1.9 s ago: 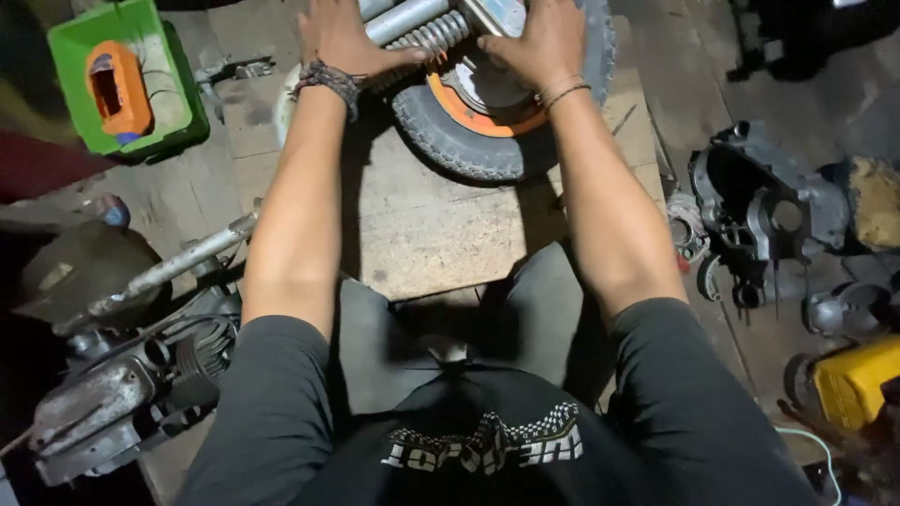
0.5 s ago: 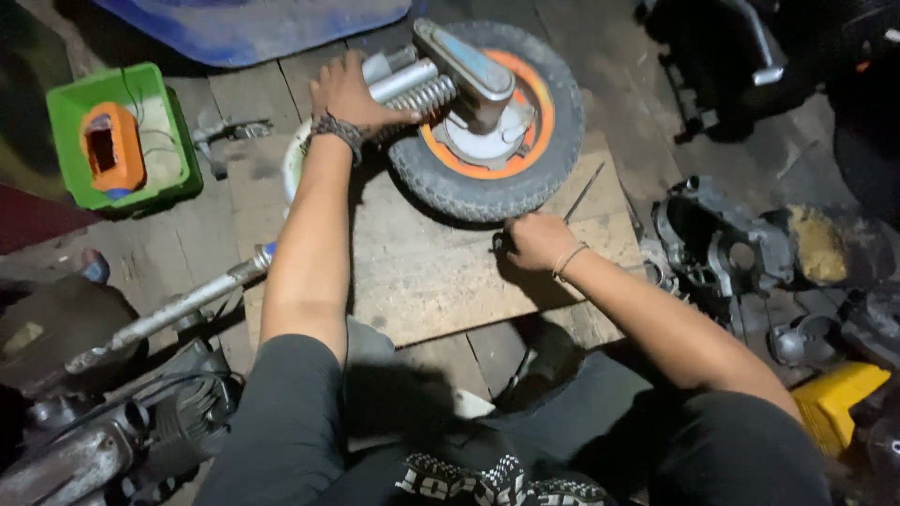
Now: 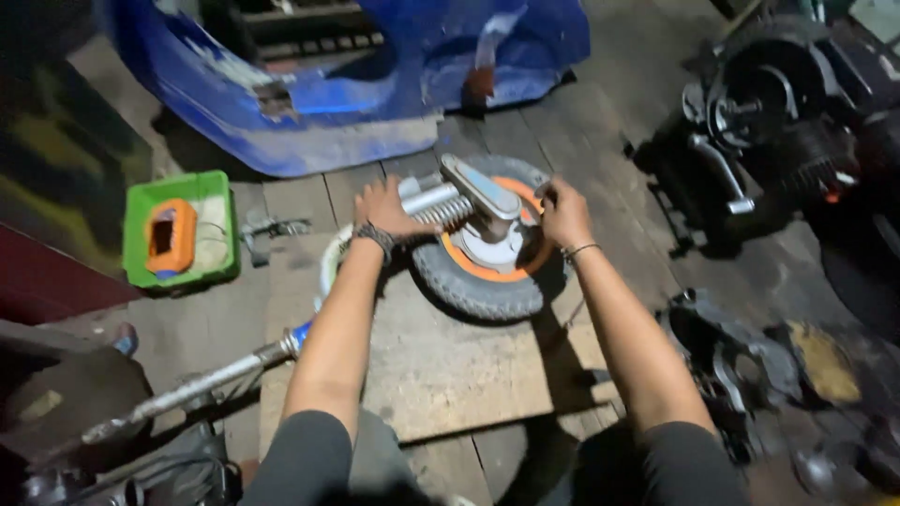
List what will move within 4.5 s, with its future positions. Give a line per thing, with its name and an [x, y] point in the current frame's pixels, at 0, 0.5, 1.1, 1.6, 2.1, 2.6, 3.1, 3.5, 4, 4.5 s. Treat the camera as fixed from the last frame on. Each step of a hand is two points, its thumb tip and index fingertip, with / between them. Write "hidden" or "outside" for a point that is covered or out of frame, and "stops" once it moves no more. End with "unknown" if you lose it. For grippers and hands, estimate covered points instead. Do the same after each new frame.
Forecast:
scooter front fork with orange-rimmed wheel: [464, 225] [464, 226] [458, 255] [447, 259] [448, 265] [459, 264] [466, 267] [462, 266] stops
small dark socket wrench: [546, 193] [529, 195] [524, 229] [568, 214] [558, 235] [552, 226] [529, 232] [554, 224] [521, 247] hidden
left hand: [440, 230]/[398, 185] [429, 242]/[402, 183] [407, 263]/[397, 202] [428, 245]/[396, 205] [423, 249]/[398, 193] [495, 229]/[492, 211] [518, 240]/[506, 232] [495, 234]/[489, 212] [485, 249]/[472, 220] [481, 246]/[469, 226]
right hand: [546, 202]/[539, 197] [490, 219]/[516, 200] [483, 257]/[512, 230] [562, 221]/[557, 207] [552, 237]/[552, 238] [546, 233]/[544, 222] [529, 245]/[529, 227] [548, 229]/[553, 223] [515, 246]/[526, 240] [535, 258]/[539, 254]

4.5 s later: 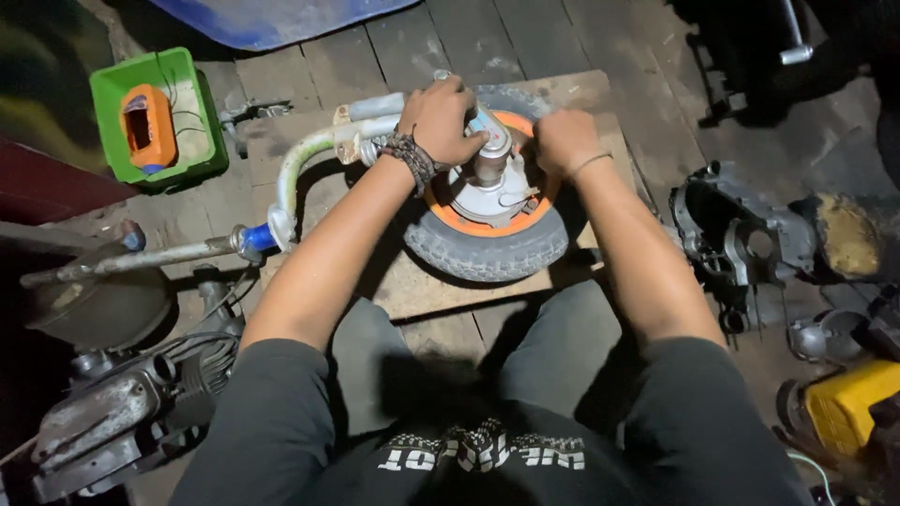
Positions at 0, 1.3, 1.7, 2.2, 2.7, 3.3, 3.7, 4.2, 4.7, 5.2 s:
small dark socket wrench: hidden [528, 142] [550, 132] [582, 117] [526, 160] [528, 173] [525, 185] [526, 178] [528, 171] [525, 166]
left hand: [479, 135]/[465, 110] [469, 137]/[463, 109] [467, 134]/[463, 108] [469, 133]/[463, 111] [473, 131]/[463, 111] [477, 134]/[464, 112] [489, 150]/[484, 119] [488, 150]/[482, 130] stops
right hand: [543, 150]/[549, 145] [542, 152]/[546, 148] [547, 150]/[547, 145] [579, 131]/[579, 121] [541, 157]/[544, 151] [543, 165]/[547, 160] [537, 181]/[546, 176] [533, 156]/[537, 155] [539, 164]/[546, 162] [531, 156]/[532, 150]

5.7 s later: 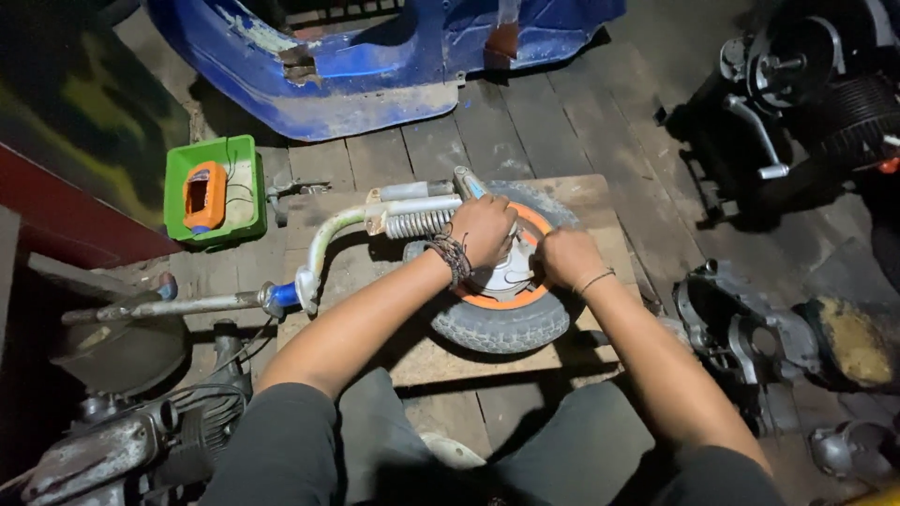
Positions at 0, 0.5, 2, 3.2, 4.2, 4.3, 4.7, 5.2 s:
small dark socket wrench: [537, 261] [539, 261] [541, 259] [539, 257] [540, 264] [542, 258] [520, 288] [473, 279]
left hand: [506, 237]/[503, 218] [505, 235]/[503, 218] [503, 233]/[498, 217] [502, 237]/[499, 219] [499, 237]/[498, 219] [497, 234]/[499, 215] [457, 213]/[453, 192] [426, 253]/[415, 242]
right hand: [547, 255]/[555, 254] [550, 260]/[560, 257] [542, 258]/[554, 258] [549, 254]/[558, 255] [547, 267]/[555, 265] [552, 272]/[562, 259] [526, 275]/[528, 272] [473, 281]/[483, 278]

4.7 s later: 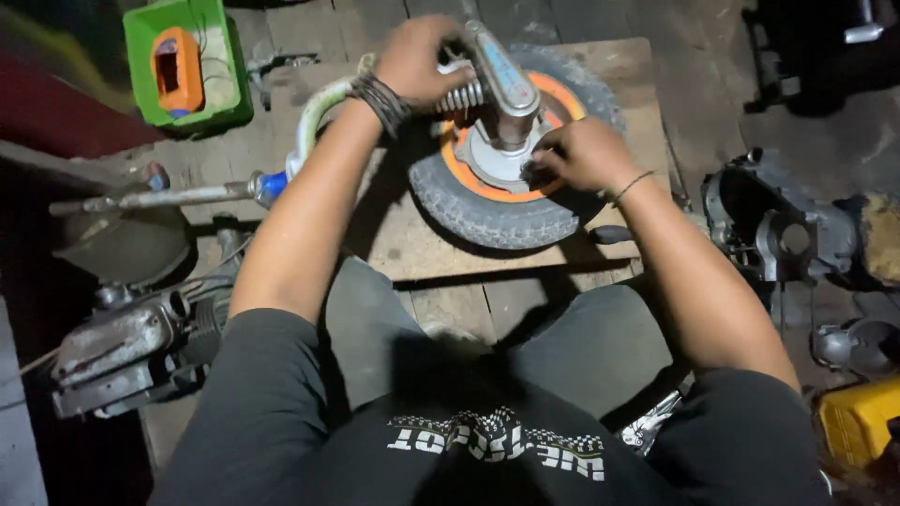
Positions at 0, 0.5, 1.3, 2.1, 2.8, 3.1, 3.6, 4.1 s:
small dark socket wrench: [534, 171] [481, 160] [476, 137] [471, 141] [470, 144] [462, 140] [472, 141] [472, 140]
left hand: [464, 72]/[461, 42] [427, 126]/[414, 113] [429, 147]/[425, 135] [432, 145]/[413, 137] [435, 143]/[415, 143] [433, 143]/[413, 142] [435, 146]/[416, 142] [434, 140]/[420, 139]
right hand: [543, 156]/[546, 152] [481, 162]/[493, 158] [467, 146]/[475, 147] [467, 155]/[478, 159] [462, 154]/[468, 157] [461, 138]/[457, 134] [464, 153]/[471, 156] [462, 148]/[467, 153]

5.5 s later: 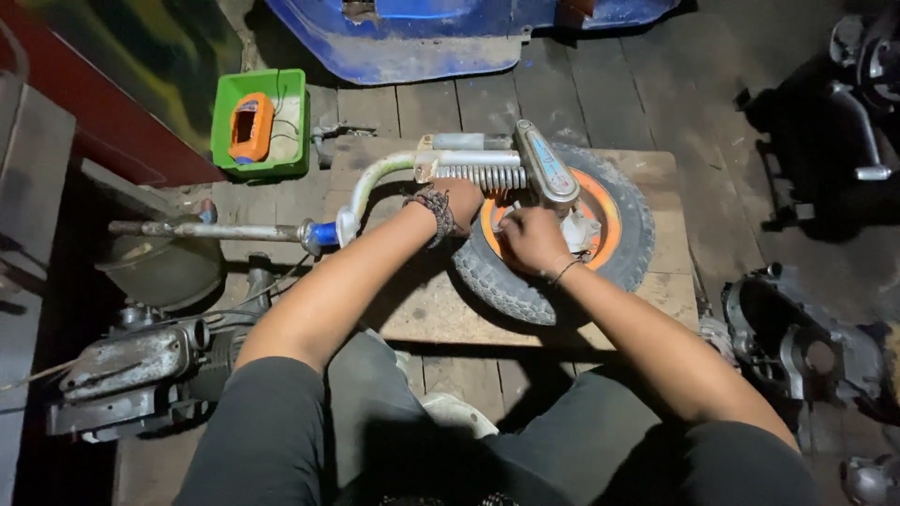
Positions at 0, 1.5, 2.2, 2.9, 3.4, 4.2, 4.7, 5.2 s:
small dark socket wrench: [506, 221] [511, 212] [502, 221] [508, 215] [511, 218] [498, 214] [507, 229] [521, 249]
right hand: [504, 223]/[506, 226] [508, 210]/[505, 214] [495, 225]/[498, 227] [499, 222]/[499, 223] [504, 226]/[504, 228] [499, 216]/[495, 211] [510, 243]/[519, 242] [531, 263]/[531, 259]

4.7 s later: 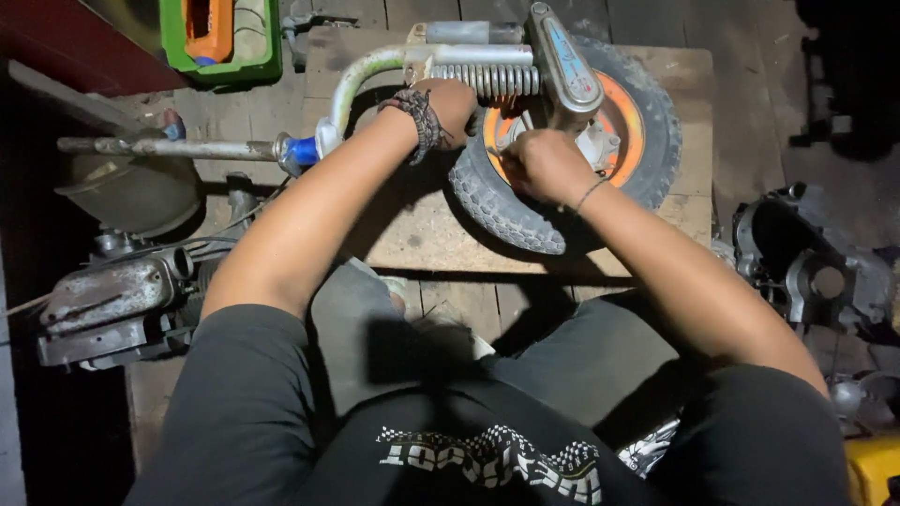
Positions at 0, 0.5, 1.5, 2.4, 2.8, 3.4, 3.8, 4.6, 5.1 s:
scooter front fork with orange-rimmed wheel: [522, 110] [518, 111] [512, 122] [515, 120] [517, 121] [508, 121] [515, 123] stops
small dark socket wrench: [510, 152] [525, 175] [507, 145] hidden hidden hidden hidden [506, 137] [514, 147]
left hand: [452, 133]/[450, 122] [454, 135]/[451, 122] [465, 143]/[449, 137] stops
right hand: [513, 168]/[523, 167] [535, 191]/[535, 187] [508, 158]/[516, 160] [501, 140]/[502, 136] [499, 137]/[499, 134] [497, 148]/[499, 145] [499, 145]/[501, 137] [506, 163]/[513, 163] [514, 189]/[530, 173]

